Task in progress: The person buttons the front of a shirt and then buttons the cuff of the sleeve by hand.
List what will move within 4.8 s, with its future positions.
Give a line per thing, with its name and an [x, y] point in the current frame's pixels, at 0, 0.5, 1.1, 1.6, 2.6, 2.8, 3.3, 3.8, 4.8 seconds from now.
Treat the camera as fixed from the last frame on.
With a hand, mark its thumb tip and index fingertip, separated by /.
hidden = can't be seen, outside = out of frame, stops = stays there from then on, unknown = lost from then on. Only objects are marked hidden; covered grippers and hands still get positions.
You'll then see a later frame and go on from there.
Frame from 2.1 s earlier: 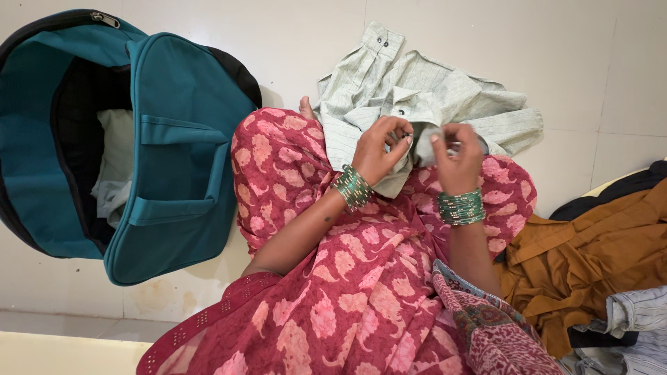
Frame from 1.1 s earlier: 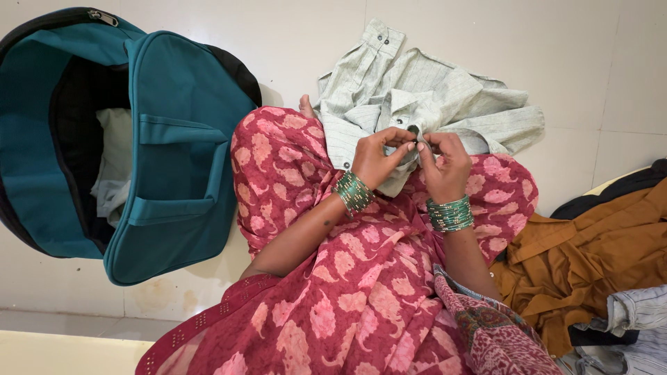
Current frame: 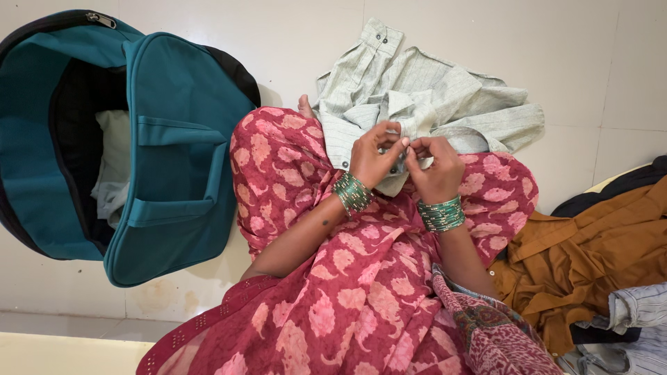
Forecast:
left hand: [407, 141]/[400, 129] [410, 142]/[397, 119] [405, 140]/[393, 116] [407, 140]/[394, 116] [379, 98]/[362, 79] [380, 96]/[362, 78] [390, 93]/[374, 76] [398, 107]/[381, 84] [370, 133]/[373, 125]
right hand: [410, 149]/[418, 145] [416, 142]/[421, 138] [414, 145]/[420, 141] [421, 138]/[422, 134] [440, 158]/[446, 155] [474, 152]/[480, 150] [432, 190]/[439, 161] [408, 145]/[418, 147] [419, 140]/[422, 136]

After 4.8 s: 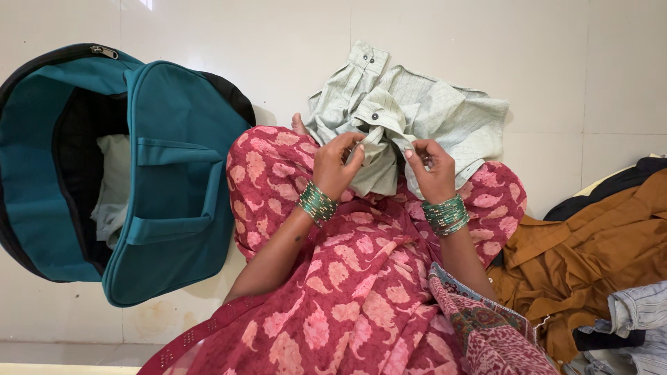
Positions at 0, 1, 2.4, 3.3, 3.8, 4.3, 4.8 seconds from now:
left hand: [359, 147]/[362, 139] [393, 168]/[397, 156] [386, 176]/[385, 165] [388, 172]/[388, 160] [392, 174]/[391, 162] stops
right hand: [408, 152]/[410, 148] [397, 163]/[401, 156] [394, 170]/[402, 165] [397, 170]/[401, 163] [406, 166]/[412, 162] stops

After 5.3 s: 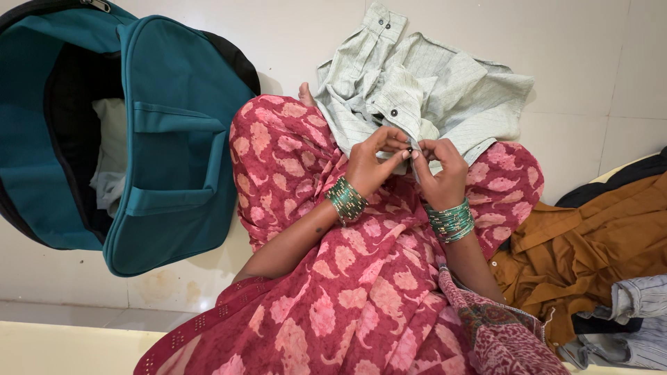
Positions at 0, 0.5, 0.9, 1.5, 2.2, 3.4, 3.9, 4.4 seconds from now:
left hand: [408, 152]/[403, 138] [407, 152]/[400, 135] [403, 150]/[398, 137] [406, 143]/[397, 134] [404, 145]/[392, 132] [404, 139]/[390, 123] [405, 138]/[393, 121] [400, 119]/[386, 104]

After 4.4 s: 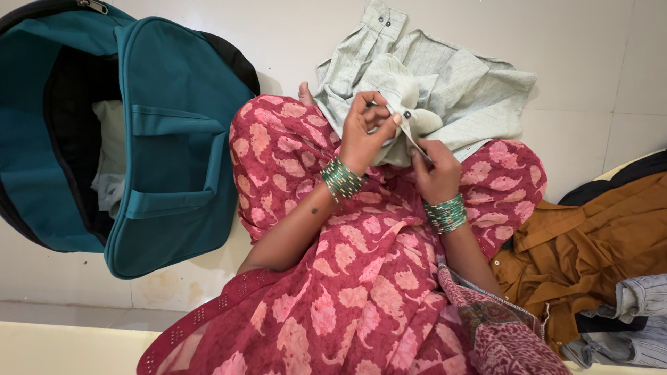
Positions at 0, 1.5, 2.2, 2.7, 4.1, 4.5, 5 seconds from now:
left hand: [397, 119]/[383, 104] [386, 77]/[372, 64] [373, 137]/[368, 123] [356, 130]/[344, 124] [388, 147]/[392, 140] [393, 147]/[389, 139] [392, 141]/[394, 136]
right hand: [416, 149]/[420, 136] [411, 150]/[417, 146] [405, 135]/[416, 122] [417, 129]/[420, 127] [400, 142]/[407, 139] stops

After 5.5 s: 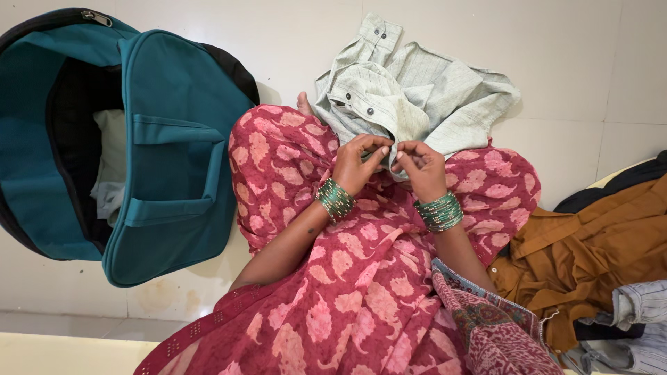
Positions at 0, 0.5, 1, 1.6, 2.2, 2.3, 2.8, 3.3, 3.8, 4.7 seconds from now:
left hand: [386, 150]/[390, 144] [384, 154]/[388, 147] [388, 150]/[385, 146] [386, 146]/[385, 142] [386, 150]/[382, 138] [385, 149]/[379, 136] [386, 150]/[379, 135] [386, 149]/[380, 132] [385, 155]/[383, 138] [360, 143]/[363, 133]
right hand: [400, 154]/[397, 148] [392, 156]/[396, 152] [390, 156]/[397, 153] [393, 152]/[398, 147] [393, 149]/[397, 145] [393, 150]/[397, 146] [394, 149]/[398, 143] [392, 152]/[396, 142] [404, 140]/[409, 132] [446, 117]/[450, 109]

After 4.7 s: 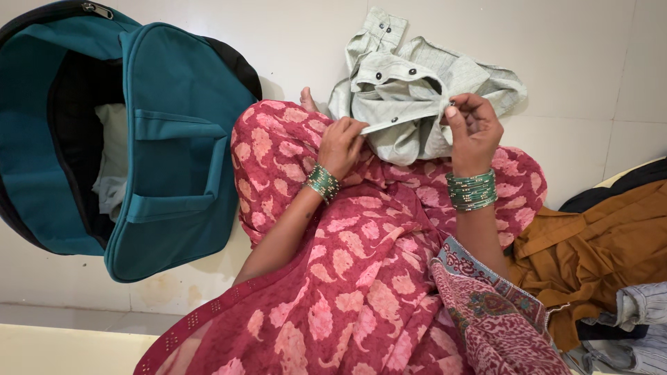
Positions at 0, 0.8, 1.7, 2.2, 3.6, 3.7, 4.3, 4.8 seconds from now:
pale green button-up shirt: [419, 94] [403, 104] [402, 101] [402, 99] [397, 100] stops
left hand: [363, 135]/[365, 125] [403, 166]/[401, 158] [412, 138]/[404, 122] [392, 112]/[383, 105] [393, 141]/[379, 119] [391, 143]/[379, 129] [396, 155]/[404, 145] [400, 150]/[401, 138]
right hand: [451, 109]/[455, 101] [449, 107]/[448, 102] [417, 141]/[425, 118] [427, 153]/[433, 142] [414, 133]/[420, 129] [417, 136]/[423, 131] [426, 137]/[423, 145] [411, 152]/[413, 138]

